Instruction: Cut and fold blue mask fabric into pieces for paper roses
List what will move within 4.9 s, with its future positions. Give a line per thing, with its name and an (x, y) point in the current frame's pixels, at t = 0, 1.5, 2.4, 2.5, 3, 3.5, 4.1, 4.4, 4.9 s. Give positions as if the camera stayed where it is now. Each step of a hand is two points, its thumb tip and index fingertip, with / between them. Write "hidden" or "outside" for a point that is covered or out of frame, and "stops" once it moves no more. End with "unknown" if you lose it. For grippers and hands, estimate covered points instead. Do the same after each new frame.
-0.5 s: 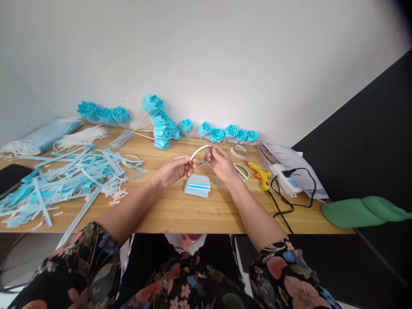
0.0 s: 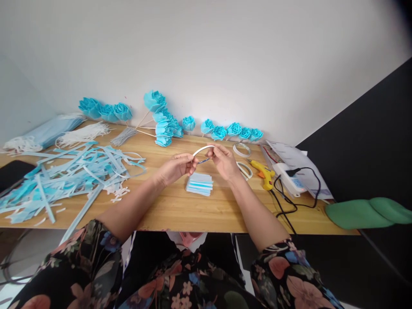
thin white tape roll: (203, 154) (193, 148) (189, 144) (190, 144) (189, 146) (189, 144) (186, 145) (192, 149) (200, 155)
white-handled scissors: (241, 168) (241, 168) (233, 165) (233, 165) (223, 161) (220, 148) (221, 157) stops
left hand: (195, 156)/(198, 162) (188, 148)/(191, 148) (188, 147)/(191, 146) (187, 147)/(190, 147) (184, 145)/(186, 151) (184, 144)/(187, 150) (174, 136)/(190, 146) (182, 145)/(196, 150) (195, 162)/(202, 158)
right hand: (214, 148)/(207, 146) (194, 161)/(188, 161) (235, 169)/(232, 163) (235, 169)/(234, 161) (232, 153)/(219, 159) (229, 144)/(206, 150) (225, 161)/(201, 166) (219, 165)/(196, 170) (221, 167)/(201, 177)

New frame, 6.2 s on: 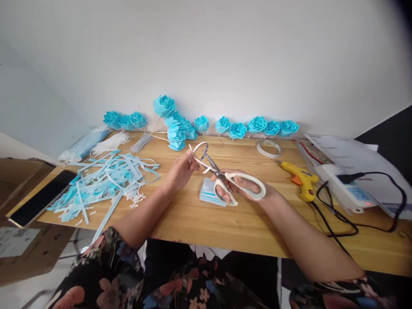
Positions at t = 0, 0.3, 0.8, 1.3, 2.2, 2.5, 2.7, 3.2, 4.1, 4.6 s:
thin white tape roll: (200, 152) (204, 155) (210, 160) (211, 157) (199, 151) (204, 157) (210, 162) (209, 157) (200, 152) (199, 149)
left hand: (192, 147)/(193, 163) (196, 149)/(200, 166) (204, 164)/(206, 173) (205, 166)/(210, 173) (188, 147)/(197, 161) (193, 153)/(200, 170) (202, 163)/(202, 177) (203, 160)/(211, 169) (190, 148)/(193, 164) (193, 151)/(199, 153)
right hand: (236, 177)/(213, 183) (233, 176)/(213, 183) (233, 178)/(209, 182) (233, 173)/(211, 179) (233, 176)/(212, 177) (232, 178)/(212, 181) (232, 178)/(211, 180) (233, 166)/(214, 173) (231, 177)/(211, 180) (231, 175)/(212, 180)

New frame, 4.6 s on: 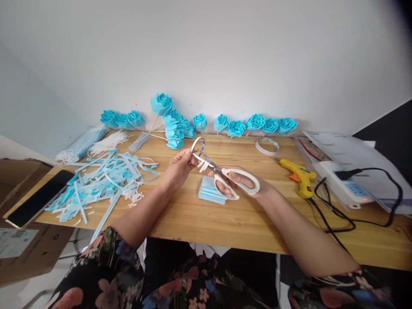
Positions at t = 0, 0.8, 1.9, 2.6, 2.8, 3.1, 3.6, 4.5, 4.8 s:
thin white tape roll: (198, 148) (198, 149) (209, 156) (210, 157) (210, 158) (209, 159) (210, 158) (201, 150) (198, 149)
white-handled scissors: (221, 173) (230, 169) (223, 173) (222, 174) (221, 174) (220, 174) (221, 175) (230, 168) (228, 171)
left hand: (192, 149)/(197, 151) (191, 148)/(198, 151) (201, 159)/(203, 171) (203, 160)/(204, 167) (203, 160)/(203, 168) (202, 159)/(202, 167) (202, 162)/(202, 168) (196, 153)/(200, 153) (191, 147)/(199, 156)
right hand: (230, 173)/(211, 178) (240, 164)/(217, 170) (229, 170)/(210, 177) (224, 172)/(208, 176) (224, 175)/(208, 177) (230, 170)/(208, 178) (228, 172)/(209, 181) (243, 163)/(218, 168) (236, 169)/(214, 174)

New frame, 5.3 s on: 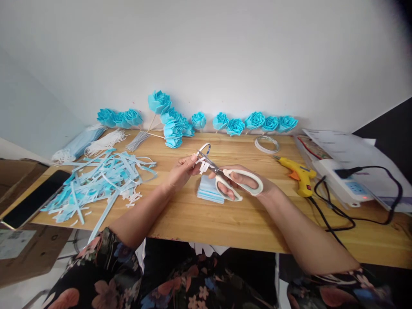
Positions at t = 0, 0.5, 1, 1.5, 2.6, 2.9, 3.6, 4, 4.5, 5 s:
left hand: (196, 155)/(199, 170) (202, 165)/(196, 178) (198, 159)/(197, 174) (201, 160)/(204, 167) (188, 145)/(194, 166) (196, 155)/(196, 170) (199, 159)/(199, 172) (202, 160)/(205, 166) (197, 154)/(197, 160) (183, 143)/(193, 160)
right hand: (231, 174)/(211, 179) (231, 171)/(208, 180) (233, 166)/(213, 179) (231, 167)/(213, 179) (235, 171)/(211, 180) (233, 171)/(209, 180) (232, 163)/(213, 174) (228, 167)/(209, 178) (230, 177)/(207, 178) (232, 169)/(211, 178)

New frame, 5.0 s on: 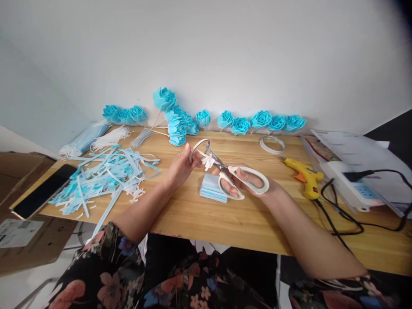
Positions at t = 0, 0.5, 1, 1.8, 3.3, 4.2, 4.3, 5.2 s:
thin white tape roll: (201, 149) (208, 153) (209, 151) (211, 151) (276, 142) (273, 143) stops
white-handled scissors: (227, 172) (224, 173) (225, 172) (221, 177) (396, 256) (309, 246) (284, 221) (252, 191)
left hand: (187, 140)/(197, 158) (198, 154)/(204, 162) (199, 156)/(199, 167) (205, 159)/(207, 161) (275, 149)/(270, 151) (256, 153)/(259, 150) (231, 158)/(234, 155) (220, 197)/(221, 199)
right hand: (236, 168)/(215, 177) (233, 170)/(211, 179) (233, 165)/(214, 177) (227, 173)/(209, 181) (397, 261)/(349, 225) (324, 250)/(289, 224) (294, 227)/(272, 216) (262, 186)/(256, 186)

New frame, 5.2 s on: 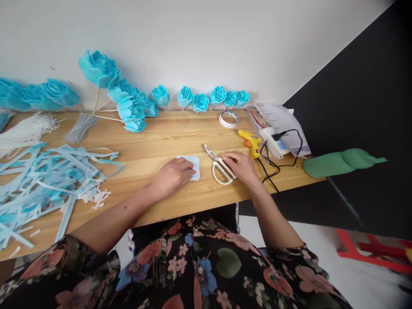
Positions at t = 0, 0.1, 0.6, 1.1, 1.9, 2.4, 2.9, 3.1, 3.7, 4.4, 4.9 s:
left hand: (193, 175)/(194, 176) (193, 176)/(194, 176) (201, 184)/(203, 183) (223, 191)/(226, 183) (219, 181)/(212, 182) (213, 235)/(212, 220) (226, 172)/(221, 165) (142, 136)/(143, 145) (70, 213)/(51, 225) (119, 189)/(122, 188) (107, 184)/(115, 185)
right hand: (225, 157)/(220, 158) (224, 155)/(220, 156) (227, 162)/(222, 159) (228, 160)/(224, 160) (229, 156)/(230, 157) (233, 154)/(231, 155) (240, 151)/(237, 152) (240, 153)/(238, 152) (236, 155)/(235, 153) (235, 154)/(233, 154) (228, 166)/(225, 161)

